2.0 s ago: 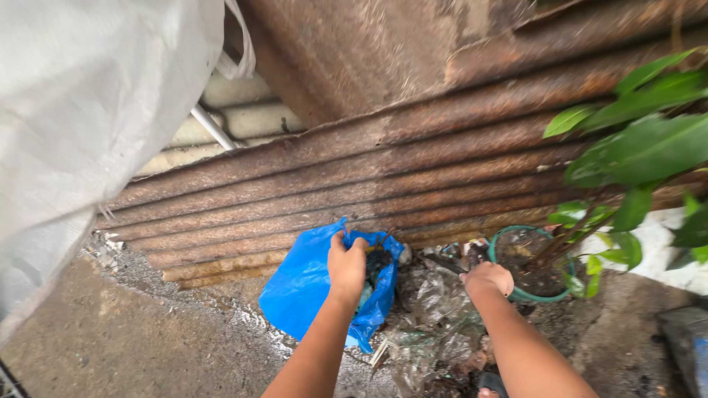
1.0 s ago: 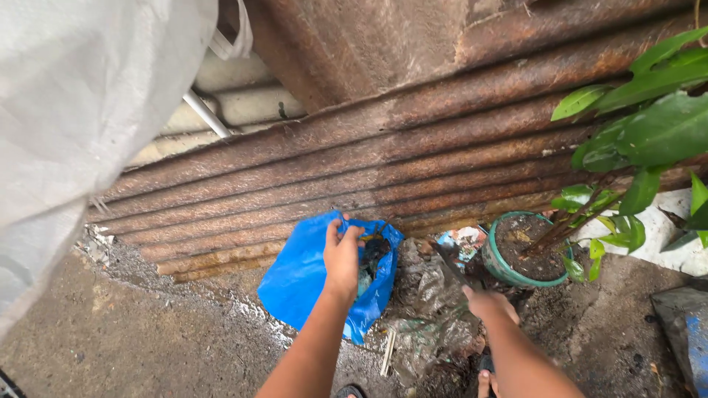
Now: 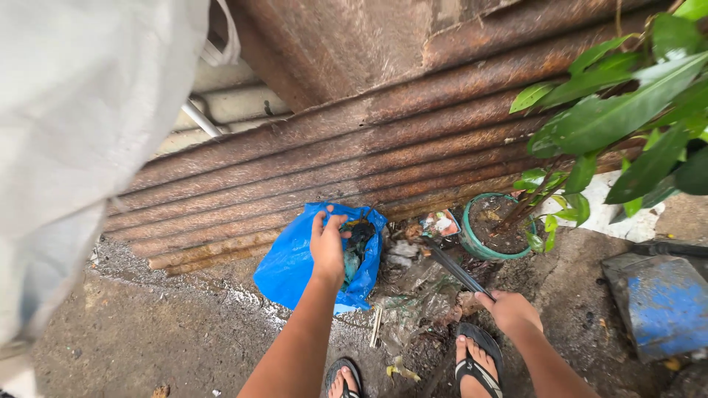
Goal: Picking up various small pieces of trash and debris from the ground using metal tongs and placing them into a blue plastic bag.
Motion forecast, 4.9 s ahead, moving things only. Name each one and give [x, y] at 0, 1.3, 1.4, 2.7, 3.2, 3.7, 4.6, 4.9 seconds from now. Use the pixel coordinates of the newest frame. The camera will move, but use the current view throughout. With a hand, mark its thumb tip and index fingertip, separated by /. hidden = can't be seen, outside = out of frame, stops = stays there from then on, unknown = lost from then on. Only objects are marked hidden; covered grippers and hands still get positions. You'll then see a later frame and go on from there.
blue plastic bag: [315, 259] [319, 285] [321, 283] [317, 275] [309, 272] [313, 273] [308, 265] [314, 261]
metal tongs: [459, 272] [359, 288] [395, 283] [399, 266] [379, 272] [405, 249] [412, 271] [429, 285]
colorful printed wrapper: [438, 224] [361, 254] [361, 254] hidden hidden hidden hidden hidden
crumpled muddy clear plastic: [418, 276] [418, 276] [418, 276] [418, 276] [418, 276] [418, 276] [418, 276] [404, 288]
left hand: [340, 217]/[329, 209] [300, 281]/[306, 281] [295, 288]/[300, 289] [306, 275]/[304, 262] [302, 273]/[300, 259] [302, 269]/[295, 257] [301, 247]/[298, 229] [302, 249]/[300, 231]
right hand: [476, 294]/[494, 295] [381, 308]/[426, 320] [438, 306]/[483, 327] [422, 281]/[450, 286] [406, 286]/[430, 293] [431, 269]/[471, 283] [440, 271]/[441, 266] [455, 291]/[463, 279]

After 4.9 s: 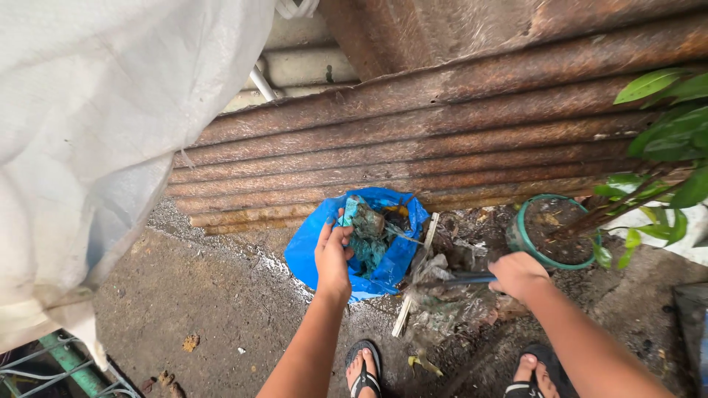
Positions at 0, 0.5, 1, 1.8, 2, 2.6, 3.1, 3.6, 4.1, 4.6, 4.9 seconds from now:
blue plastic bag: [357, 243] [354, 235] [343, 257] [344, 248] [346, 246] [347, 240] [346, 248] [348, 246] [334, 240] [338, 227] [339, 230]
metal tongs: [465, 279] [513, 279] [504, 288] [358, 276] [400, 258] [427, 250] [375, 265] [403, 277] [453, 245] [443, 251] [445, 263]
crumpled muddy clear plastic: [434, 276] [468, 247] [445, 244] [381, 244] [373, 240] [372, 231] hidden hidden hidden hidden hidden
greenish clear plastic sheet: [442, 316] [442, 316] [442, 316] [442, 316] [442, 316] [442, 316] [442, 316] [442, 316] [442, 316] [442, 316] [420, 266]
left hand: [348, 230]/[344, 210] [345, 234]/[342, 220] [336, 255]/[341, 258] [334, 252]/[340, 242] [326, 247]/[332, 239] [335, 251]/[341, 243] [345, 260]/[349, 249] [337, 256]/[337, 244] [360, 259]/[358, 246] [349, 243]/[351, 233] [343, 244]/[346, 234]
right hand: [493, 288]/[502, 277] [560, 313]/[573, 304] [559, 354]/[568, 366] [364, 288]/[407, 300] [433, 290]/[487, 305] [452, 272]/[468, 258] [392, 286]/[419, 287] [445, 304]/[488, 290] [472, 299]/[481, 267] [467, 287]/[466, 265] [487, 276]/[488, 277]

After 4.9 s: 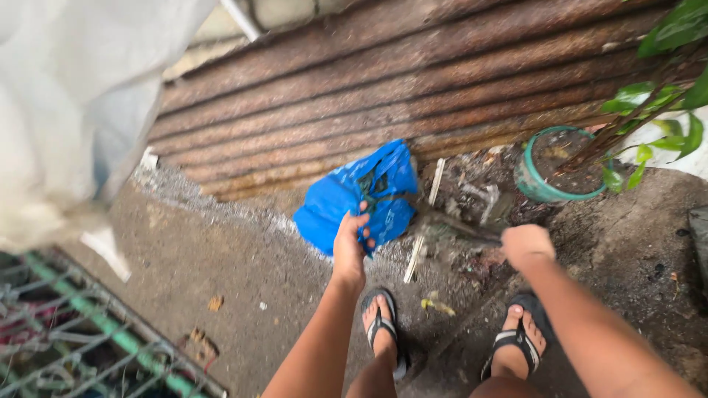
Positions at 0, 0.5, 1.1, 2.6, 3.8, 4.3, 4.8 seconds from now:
blue plastic bag: [358, 201] [346, 201] [345, 228] [317, 353] outside [308, 356] [335, 340]
metal tongs: [470, 231] [542, 220] [492, 258] [466, 302] [454, 368] outside [680, 294]
greenish clear plastic sheet: [448, 232] [485, 210] [499, 241] [441, 197] stops
left hand: [364, 215]/[366, 205] [345, 220]/[352, 210] [322, 250]/[329, 243] [270, 307]/[283, 310] [247, 275]/[282, 264] [277, 227]/[300, 228] [270, 222]/[279, 229]
right hand: [516, 242]/[517, 243] [577, 241]/[604, 249] [533, 276]/[580, 269] [526, 330]/[535, 313] outside outside outside

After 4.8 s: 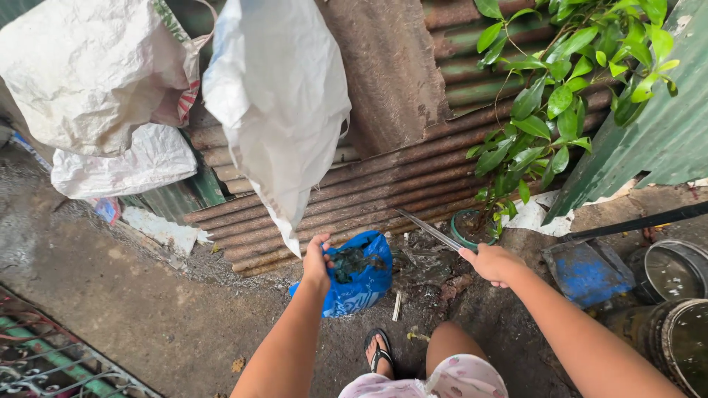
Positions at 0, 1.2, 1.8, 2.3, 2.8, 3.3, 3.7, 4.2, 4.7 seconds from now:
blue plastic bag: [350, 276] [302, 272] [298, 252] [304, 254] [302, 251] [298, 259] [296, 269] [277, 269] [278, 268]
metal tongs: [434, 232] [403, 294] [365, 273] [368, 278] [370, 267] [326, 273] [333, 263] [347, 276] [355, 281]
orange-brown dead leaf: hidden [357, 249] [357, 249] [357, 249] [343, 243] [284, 242] hidden hidden hidden
left hand: [326, 235]/[326, 241] [296, 248]/[298, 257] [256, 248]/[264, 252] [271, 244]/[278, 246] [272, 240]/[279, 240] [269, 257]/[272, 257] [247, 275]/[251, 277] [252, 277]/[252, 279] [269, 256]/[270, 261]
right hand: [459, 248]/[482, 262] [424, 312]/[448, 307] [380, 282]/[393, 272] [376, 283]/[386, 273] [381, 280]/[389, 280] [343, 284]/[353, 287] [352, 279]/[366, 281] [360, 284]/[367, 280] [368, 290]/[372, 286]

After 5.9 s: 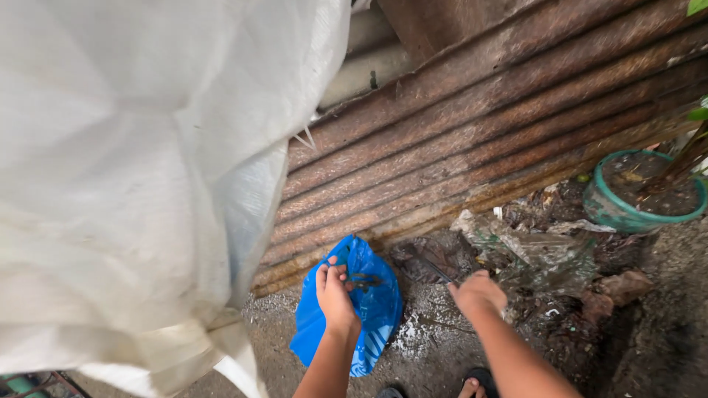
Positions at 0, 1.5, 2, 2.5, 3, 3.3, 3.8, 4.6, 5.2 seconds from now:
blue plastic bag: [348, 306] [364, 294] [416, 268] [398, 260] [402, 267] [415, 243] [406, 246] stops
metal tongs: [440, 272] [393, 356] [573, 310] [520, 274] [568, 271] [633, 292] outside [693, 304] [633, 293]
greenish clear plastic sheet: [537, 254] [537, 254] [537, 254] [537, 254] [519, 240] [569, 222] [614, 297] stops
plant in green pot: [646, 191] [646, 191] [646, 191] [646, 191] [646, 191] [646, 191] [646, 191] [646, 191] [618, 216]
left hand: [337, 267]/[336, 259] [321, 324]/[335, 318] [354, 285]/[364, 276] [410, 250]/[397, 239] [410, 268]/[362, 266] [437, 241]/[377, 241] [596, 202]/[547, 177] [586, 239]/[571, 238] [575, 231]/[556, 229]
right hand: [444, 284]/[481, 284] [425, 371]/[438, 353] [613, 363]/outside [541, 305]/[567, 343] [585, 312]/[589, 328] [666, 341]/[676, 347] outside outside [638, 314]/[675, 338]

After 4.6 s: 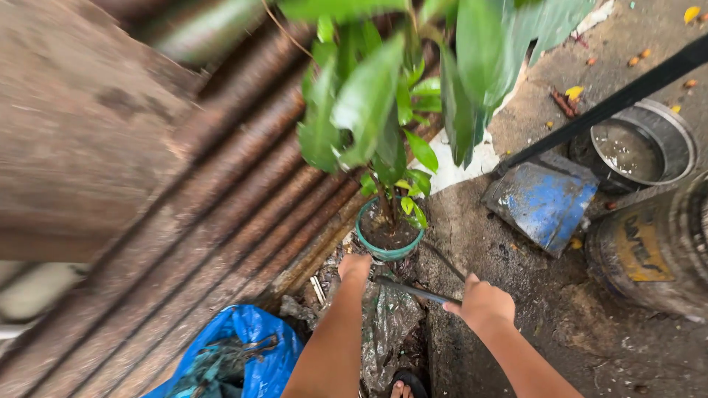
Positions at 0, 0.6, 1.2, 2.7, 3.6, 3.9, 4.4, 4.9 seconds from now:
metal tongs: [426, 285] [411, 285] [409, 291] [394, 296] [401, 304] [384, 320] [359, 313] [342, 308]
greenish clear plastic sheet: [387, 326] [387, 326] [387, 326] [379, 305] [362, 292] [351, 304] [355, 292] [298, 300]
plant in green pot: [389, 229] [386, 224] [383, 222] [394, 218] [385, 214] stops
left hand: [368, 259]/[361, 262] [377, 243]/[367, 246] [369, 236]/[365, 240] [370, 232]/[362, 235] [360, 248]/[343, 245] [342, 270]/[326, 265] [304, 294]/[290, 286] [233, 325]/[221, 316]
right hand: [442, 308]/[476, 294] [416, 303]/[449, 302] [428, 306]/[444, 294] [406, 313]/[425, 308] [420, 322]/[433, 326] [401, 329]/[428, 326] [374, 322]/[400, 335] [365, 329]/[382, 326]

